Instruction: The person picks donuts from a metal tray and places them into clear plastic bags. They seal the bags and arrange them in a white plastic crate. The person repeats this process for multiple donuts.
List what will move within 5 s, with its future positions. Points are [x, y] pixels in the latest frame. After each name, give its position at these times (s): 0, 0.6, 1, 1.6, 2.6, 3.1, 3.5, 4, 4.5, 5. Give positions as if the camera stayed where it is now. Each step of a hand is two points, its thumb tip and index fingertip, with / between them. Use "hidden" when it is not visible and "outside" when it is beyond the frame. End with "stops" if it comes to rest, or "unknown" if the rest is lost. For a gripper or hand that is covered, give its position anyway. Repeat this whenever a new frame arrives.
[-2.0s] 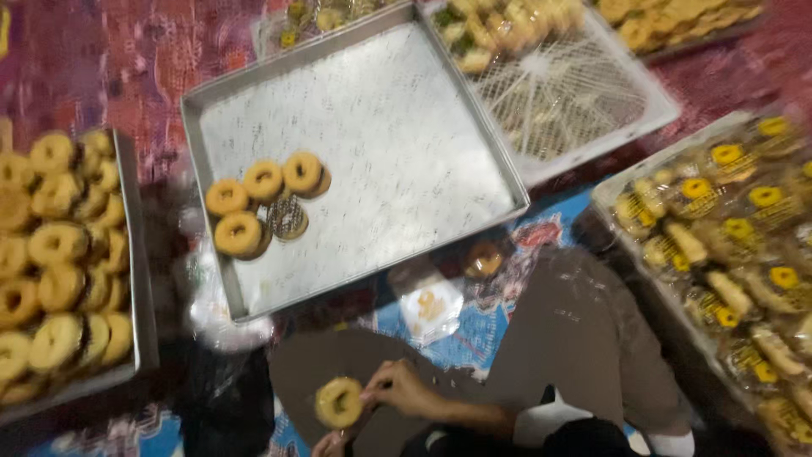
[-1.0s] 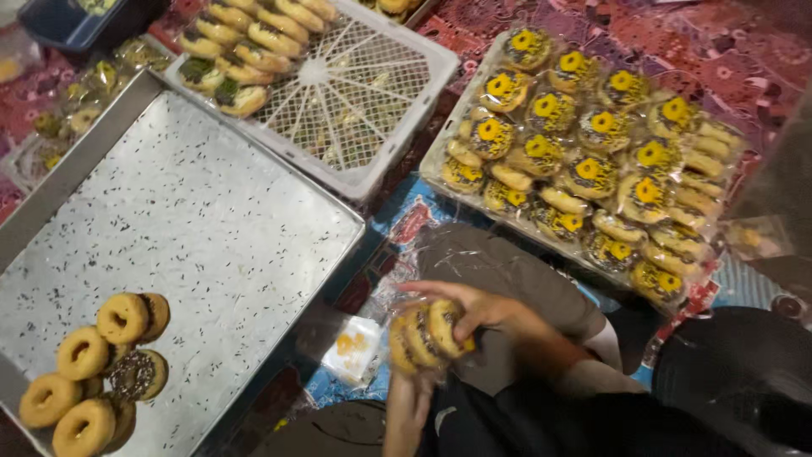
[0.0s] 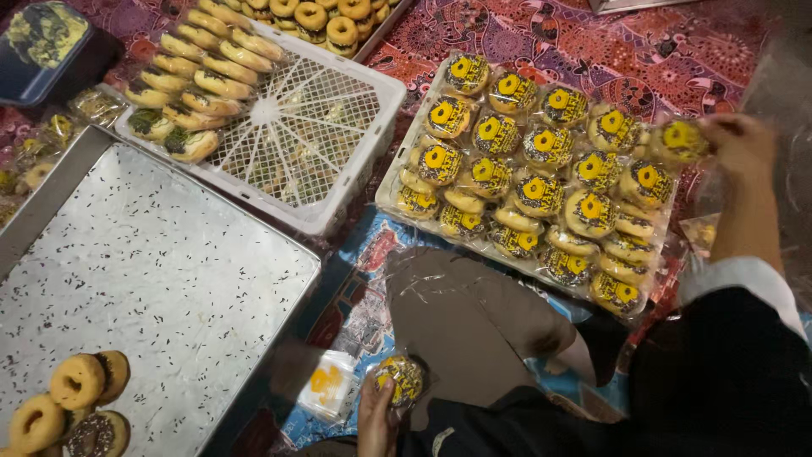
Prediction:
bagged donut with yellow label: [679, 140] [661, 145] [661, 145] [661, 145] [661, 145] hidden hidden hidden hidden hidden
bagged donut with yellow label: [398, 380] [622, 249] [652, 245] [652, 245] [652, 245] hidden hidden hidden hidden hidden
chocolate sprinkle donut: [96, 437] [96, 437] [96, 437] [96, 437] [96, 437] [96, 437] [96, 437] [96, 437] outside [257, 453]
clear bag with yellow logo: hidden hidden hidden hidden hidden hidden [295, 450] outside outside outside
left hand: [388, 382]/[380, 365] [473, 348]/[456, 312] [297, 435]/[305, 408] [279, 445]/[278, 426] outside [297, 414]/[273, 409] [318, 438]/[292, 429] outside outside outside/[239, 456]
right hand: [696, 130]/[700, 124] [647, 247]/[635, 238] [647, 188]/[671, 162] outside [587, 241]/[585, 229] [351, 407]/[339, 399] [304, 414]/[295, 397] outside outside outside

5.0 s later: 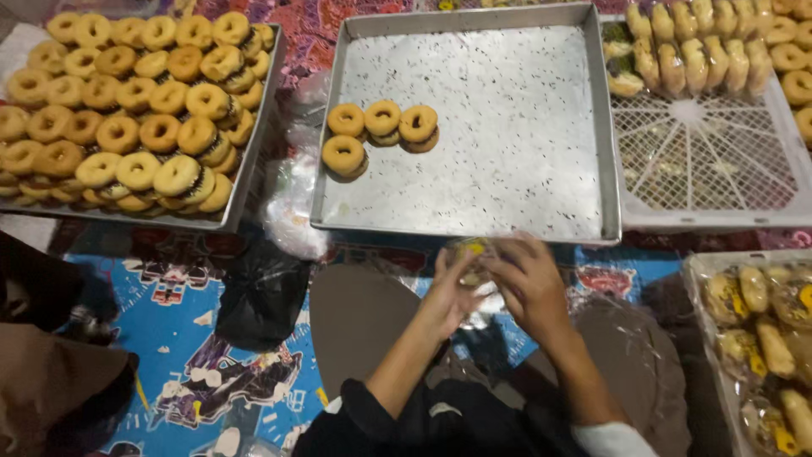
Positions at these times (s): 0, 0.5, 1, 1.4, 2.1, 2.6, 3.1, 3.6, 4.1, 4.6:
chocolate sprinkle donut: [472, 264] [494, 389] [476, 377] [444, 375] [521, 275] [539, 275] stops
chocolate sprinkle donut: [343, 154] [343, 154] [343, 154] [343, 154] [343, 154] [343, 154] [344, 162] [442, 284] [468, 281] [500, 332]
clear bag with yellow logo: [472, 258] [504, 384] [476, 367] [444, 368] [522, 274] [539, 275] stops
clear bag with yellow logo: hidden hidden hidden hidden hidden [461, 294] [316, 279] [395, 231] [459, 274] [507, 328]
left hand: [464, 259]/[475, 253] [491, 358]/[504, 357] [466, 368]/[485, 365] [425, 320]/[441, 317] [457, 305]/[446, 279] [461, 296]/[444, 272] [292, 264]/[314, 255] [384, 220]/[404, 209] [468, 269]/[481, 261] [481, 308]/[494, 305]
right hand: [495, 282]/[500, 253] [561, 320]/[557, 308] [580, 315]/[571, 293] [446, 340]/[443, 337] [524, 269]/[537, 266] [454, 267]/[456, 258] [341, 176]/[340, 151] [451, 271]/[433, 262] [479, 301]/[527, 235] [533, 318]/[529, 304]

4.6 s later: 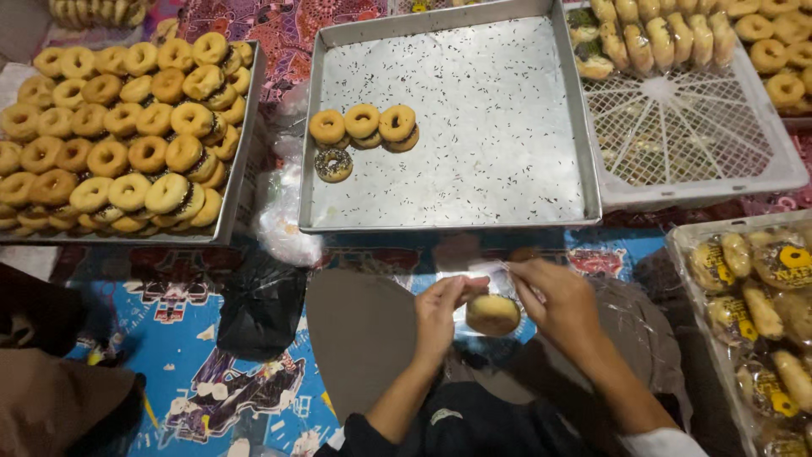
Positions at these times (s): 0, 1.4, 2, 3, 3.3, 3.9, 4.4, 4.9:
chocolate sprinkle donut: [492, 314] [503, 312] [483, 404] [488, 266] hidden hidden hidden hidden
chocolate sprinkle donut: [397, 123] [397, 123] [397, 123] [397, 123] [397, 123] [397, 123] [450, 158] [464, 246]
clear bag with yellow logo: [491, 301] [503, 309] [484, 405] [487, 267] hidden hidden hidden hidden
clear bag with yellow logo: hidden hidden hidden hidden [460, 277] [389, 261] [375, 208] [450, 229]
left hand: [465, 283]/[478, 281] [514, 324]/[479, 281] [491, 376]/[500, 381] [436, 317]/[427, 295] [459, 288]/[441, 264] [372, 254]/[389, 249] [359, 194]/[385, 189] [459, 230]/[459, 216]
right hand: [515, 288]/[510, 275] [517, 285]/[512, 282] [568, 333]/[562, 312] [493, 268]/[494, 265] [478, 256]/[482, 242] [417, 277]/[402, 259] [448, 167]/[446, 162] [488, 257]/[485, 235]

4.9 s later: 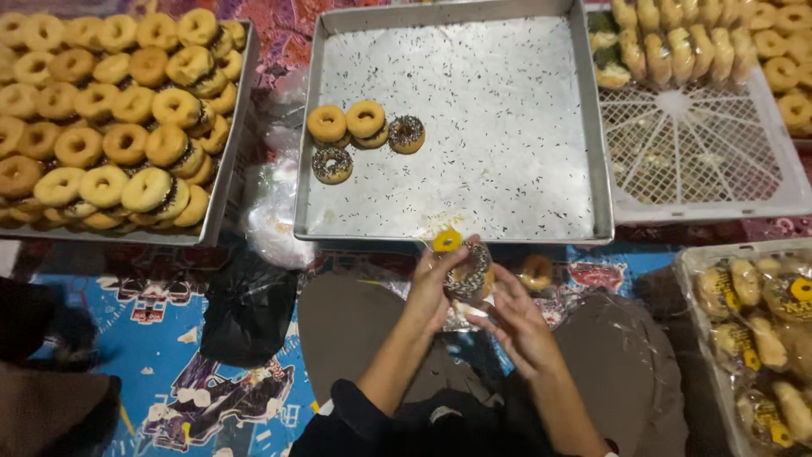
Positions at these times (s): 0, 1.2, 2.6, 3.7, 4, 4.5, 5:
chocolate sprinkle donut: [535, 272] [535, 272] [546, 339] outside outside outside outside
chocolate sprinkle donut: hidden hidden [541, 321] outside outside outside outside
chocolate sprinkle donut: [468, 270] [470, 388] [520, 325] outside outside outside outside
clear bag with yellow logo: [535, 272] [535, 272] [546, 339] outside outside outside outside
clear bag with yellow logo: hidden hidden [541, 321] outside outside outside outside
clear bag with yellow logo: [454, 254] [470, 383] [536, 323] outside outside outside outside
left hand: [466, 257]/[464, 239] [446, 344]/[475, 338] [522, 309]/[543, 317] outside/[803, 259] outside outside outside
right hand: [496, 287]/[492, 261] [470, 387]/[472, 377] [577, 349]/[580, 282] outside outside outside outside

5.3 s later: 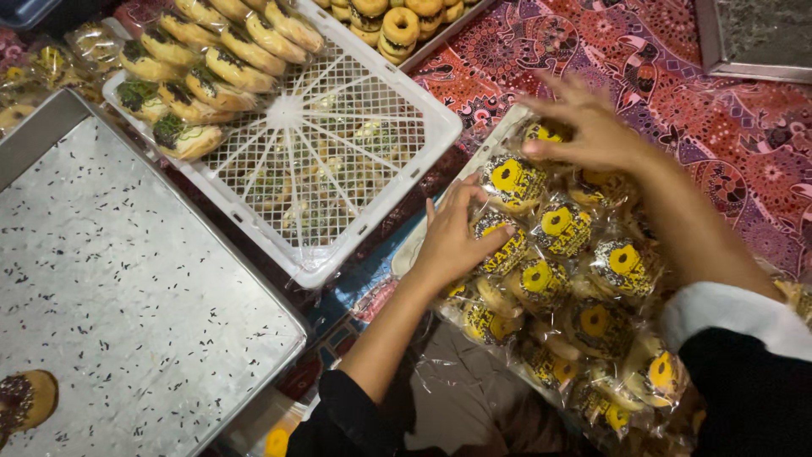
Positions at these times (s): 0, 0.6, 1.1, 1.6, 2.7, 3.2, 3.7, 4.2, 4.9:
chocolate sprinkle donut: [25, 400] [25, 400] [25, 400] [25, 400] outside outside outside outside [326, 369]
clear bag with yellow logo: hidden hidden outside outside outside outside outside outside [326, 369]
left hand: [510, 232]/[481, 199] [504, 282]/[448, 216] outside outside outside outside outside outside [294, 451]/[267, 430]
right hand: [524, 169]/[515, 113] [515, 192]/[510, 129] [267, 448]/[266, 433] outside outside outside outside outside [270, 416]/[268, 395]

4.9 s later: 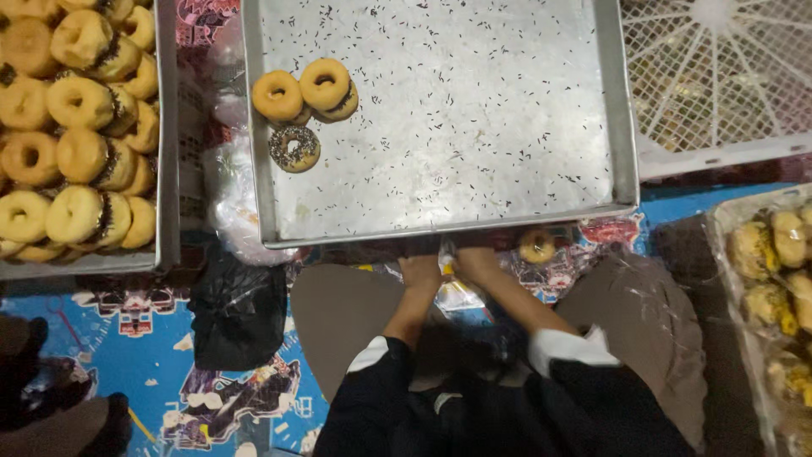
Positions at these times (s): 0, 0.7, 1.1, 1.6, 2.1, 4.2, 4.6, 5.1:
chocolate sprinkle donut: [325, 84] [319, 81] [428, 212] [488, 294] [550, 395] hidden hidden hidden
chocolate sprinkle donut: [294, 149] [294, 149] [294, 149] [294, 149] [294, 149] [294, 149] [286, 155] [429, 281]
clear bag with yellow logo: [449, 269] [285, 290] [344, 227] [475, 271] [540, 363] hidden hidden hidden
clear bag with yellow logo: hidden hidden hidden hidden hidden [410, 277] [272, 269] [402, 258]
left hand: [459, 284]/[440, 255] [268, 280]/[280, 256] [309, 210]/[340, 191] [487, 263]/[481, 233] [527, 339]/[540, 330] [418, 288]/[384, 262] [248, 268]/[273, 241] [391, 260]/[387, 236]
right hand: [464, 245]/[470, 229] [357, 137]/[349, 118] [453, 197]/[427, 195] [501, 308]/[509, 251] [570, 356]/[564, 337] [442, 296]/[426, 275] [283, 181]/[288, 99] [430, 309]/[487, 233]

